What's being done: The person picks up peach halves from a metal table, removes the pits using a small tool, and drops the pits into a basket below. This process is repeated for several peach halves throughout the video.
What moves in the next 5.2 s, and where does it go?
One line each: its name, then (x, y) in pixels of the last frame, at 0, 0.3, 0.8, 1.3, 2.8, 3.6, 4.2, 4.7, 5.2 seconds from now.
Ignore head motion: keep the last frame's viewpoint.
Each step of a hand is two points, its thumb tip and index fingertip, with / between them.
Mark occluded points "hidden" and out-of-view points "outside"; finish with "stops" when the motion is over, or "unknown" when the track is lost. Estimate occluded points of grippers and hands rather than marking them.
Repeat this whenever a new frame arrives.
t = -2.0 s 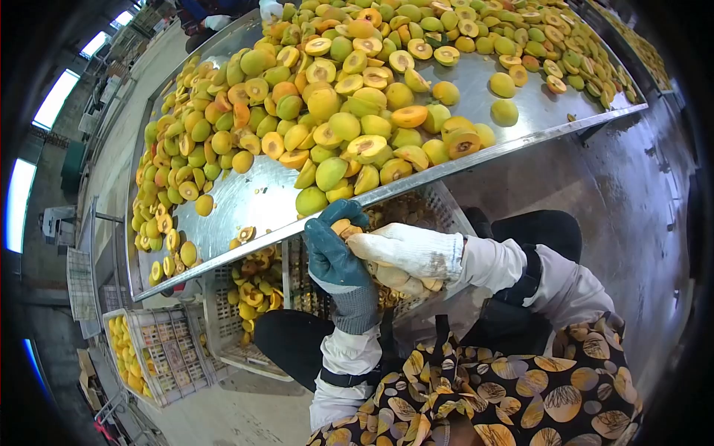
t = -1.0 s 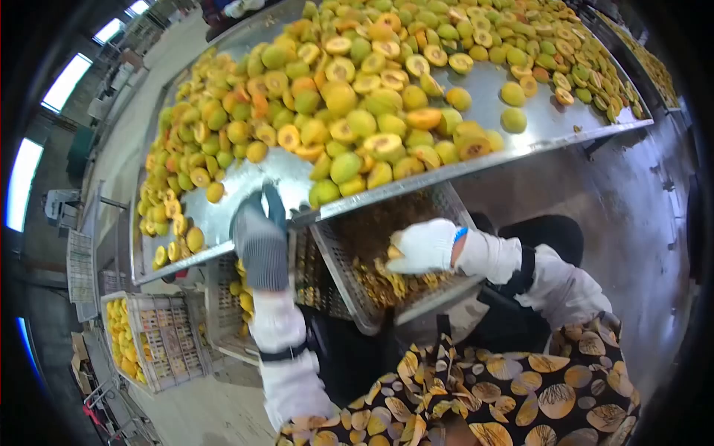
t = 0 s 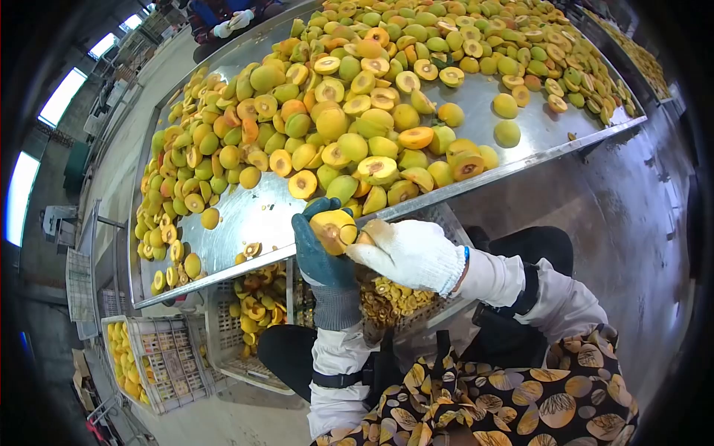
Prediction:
pitting tool with wooden handle: (361, 237) (364, 235) (366, 239) (367, 235) (397, 265) (374, 242) (377, 241) (397, 259) (400, 270)
orange-yellow peach half: (332, 230) (349, 227) (344, 233) (352, 233) hidden hidden hidden hidden hidden
orange-yellow peach half: (302, 184) (302, 184) (302, 184) (302, 184) (302, 184) (344, 233) (361, 230) (363, 226) hidden
left hand: (304, 220)/(323, 204) (356, 224)/(335, 211) (325, 231)/(312, 215) (341, 223)/(341, 210) (264, 260)/(255, 266) (313, 223)/(334, 207) (325, 231)/(351, 208) (339, 225)/(360, 205) (257, 257)/(250, 262)
right hand: (353, 252)/(377, 245) (353, 248)/(376, 240) (355, 254)/(368, 246) (360, 244)/(368, 254) (394, 283)/(411, 263) (365, 267)/(375, 251) (368, 254)/(383, 255) (375, 228)/(393, 268) (396, 285)/(416, 274)

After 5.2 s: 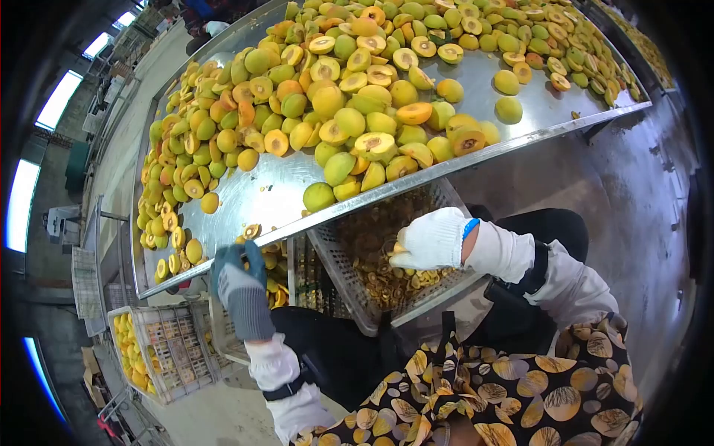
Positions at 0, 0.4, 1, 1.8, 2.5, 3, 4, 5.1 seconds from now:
pitting tool with wooden handle: (399, 248) (400, 239) (369, 216) (404, 247) (408, 251) (378, 257) (398, 248) (398, 255)
green-yellow peach half: (318, 197) (284, 184) (338, 212) (370, 199) (388, 215) (319, 245) hidden hidden
green peach half: (339, 168) (339, 168) (339, 168) (339, 168) (339, 168) (339, 168) (333, 216) (357, 215)
left hand: (255, 239)/(248, 244) (292, 183)/(280, 180) (315, 210)/(330, 190) (322, 207)/(350, 184) (331, 204)/(373, 191) (272, 217)/(306, 203) (346, 214)/(327, 192) (317, 220)/(341, 193)
right hand: (396, 263)/(417, 252) (395, 255)/(417, 242) (359, 221)/(379, 239) (374, 217)/(383, 260) (385, 213)/(400, 261) (370, 280)/(383, 257) (375, 211)/(376, 258) (366, 234)/(397, 276)

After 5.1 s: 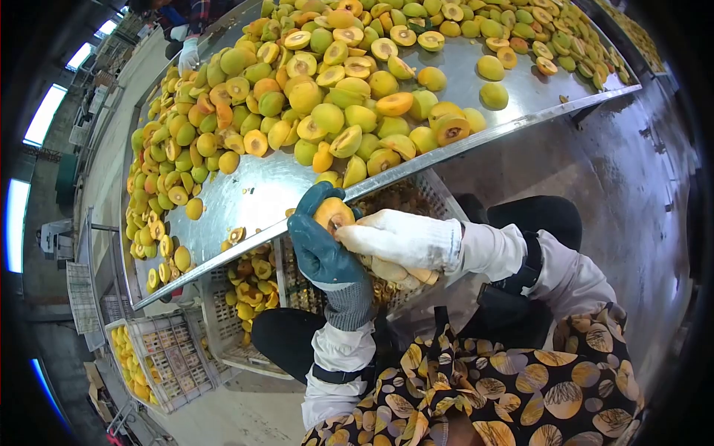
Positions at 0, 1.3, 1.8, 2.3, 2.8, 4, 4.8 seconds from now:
pitting tool with wooden handle: (382, 254) (378, 241) (386, 240) (401, 235) (394, 239) (386, 253) (394, 252)
green peach half: (334, 216) (352, 215) hidden hidden hidden hidden hidden
yellow-green peach half: (306, 153) (306, 153) (306, 153) (283, 170) (288, 204) (340, 216) (362, 223)
left hand: (293, 224)/(318, 193) (317, 214)/(347, 190) (246, 246)/(246, 249) (290, 179)/(274, 157) (303, 206)/(289, 180) (300, 213)/(331, 192) (308, 208)/(348, 191)
right hand: (345, 235)/(382, 276) (354, 239)/(387, 270) (380, 261)/(400, 238) (397, 255)/(419, 233) (360, 214)/(365, 252) (351, 229)/(379, 263) (364, 230)/(394, 268)

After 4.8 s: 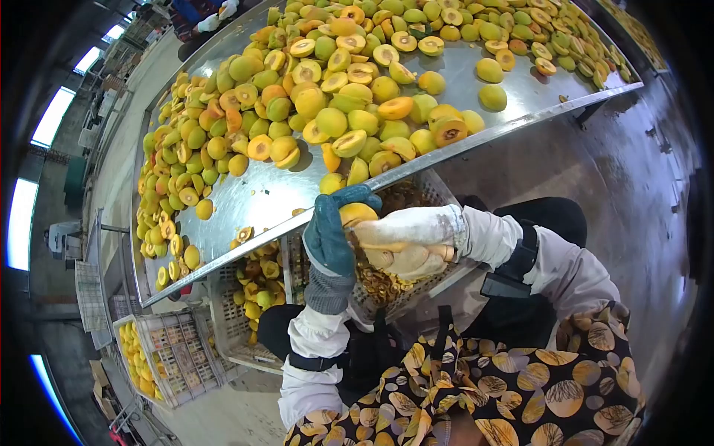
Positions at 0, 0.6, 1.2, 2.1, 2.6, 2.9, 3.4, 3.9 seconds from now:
pitting tool with wooden handle: (390, 245) (391, 240) (342, 205) (349, 213) (356, 214) (360, 214) (362, 190) (348, 206)
golden peach half: (283, 148) (279, 137) (312, 202) (327, 207) (334, 207) (341, 208) (331, 202) (322, 209)
left hand: (310, 204)/(348, 190) (302, 148)/(283, 140) (271, 191)/(305, 173) (318, 205)/(319, 188) (304, 209)/(326, 187) (304, 208)/(331, 188) (296, 204)/(309, 175) (306, 195)/(309, 189)
right hand: (362, 225)/(390, 261) (390, 255)/(409, 241) (335, 222)/(358, 216) (337, 227)/(358, 225) (344, 226)/(367, 224) (350, 229)/(367, 229) (343, 210)/(358, 212) (339, 221)/(361, 215)

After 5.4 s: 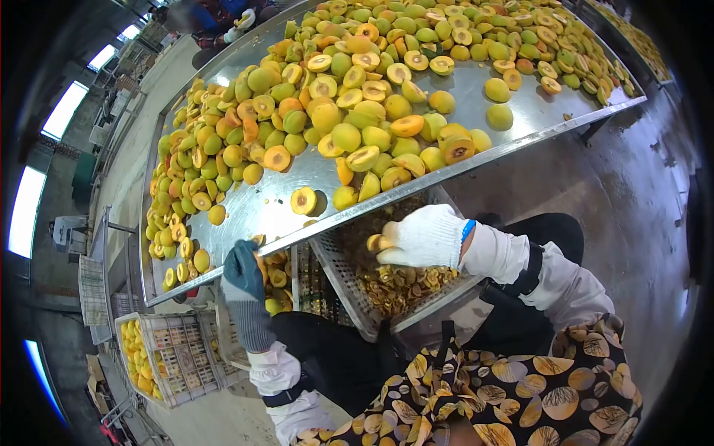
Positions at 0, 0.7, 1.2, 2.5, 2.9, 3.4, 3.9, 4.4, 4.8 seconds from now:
pitting tool with wooden handle: (385, 242) (369, 212) (368, 220) (390, 260) (375, 234) (366, 220) (371, 220) (373, 218) (397, 234)
small yellow peach half: (303, 201) (339, 206) (350, 212) hidden hidden hidden hidden hidden hidden
orange peach half: (277, 158) (277, 158) (277, 158) (277, 158) (299, 173) (342, 214) (352, 204) (358, 203) (370, 203)
left hand: (240, 241)/(255, 242) (327, 196)/(336, 178) (313, 211)/(346, 189) (266, 174)/(245, 172) (313, 173)/(299, 168) (327, 203)/(340, 190) (320, 207)/(344, 188) (324, 206)/(350, 185) (333, 196)/(366, 183)
right hand: (381, 261)/(400, 244) (362, 225)/(374, 233) (357, 230)/(375, 237) (390, 271)/(407, 258) (370, 246)/(385, 245) (356, 232)/(369, 226) (362, 234)/(371, 229) (366, 240)/(376, 240) (375, 215)/(398, 254)

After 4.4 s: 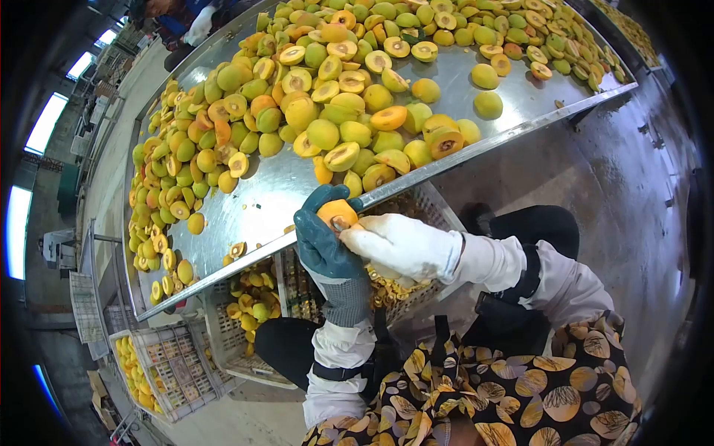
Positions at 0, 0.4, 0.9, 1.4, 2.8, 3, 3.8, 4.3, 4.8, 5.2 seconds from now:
pitting tool with wooden handle: (355, 227) (382, 246) (389, 252) (361, 199) (373, 244) (369, 231) (371, 251) (379, 250) (363, 235) (368, 232)
yellow peach half: (305, 144) (305, 144) (305, 144) (296, 183) (345, 219) (354, 216) (307, 256) hidden hidden hidden
red-blushed peach half: hidden hidden hidden hidden (257, 192) (257, 192) (257, 192) (259, 182) (338, 233) (347, 224)
left hand: (299, 221)/(327, 191) (308, 209)/(345, 189) (251, 200)/(241, 204) (292, 171)/(298, 163) (316, 214)/(335, 196) (328, 213)/(343, 194) (272, 232)/(308, 234) (265, 181)/(256, 172) (316, 221)/(329, 203) (319, 220)/(337, 201)
right hand: (349, 255)/(360, 251) (357, 227)/(384, 267) (388, 265)/(406, 252) (356, 215)/(368, 219) (354, 232)/(377, 268) (359, 236)/(382, 268) (370, 271)/(386, 248) (375, 267)/(392, 251) (355, 241)/(370, 262) (359, 247)/(377, 244)

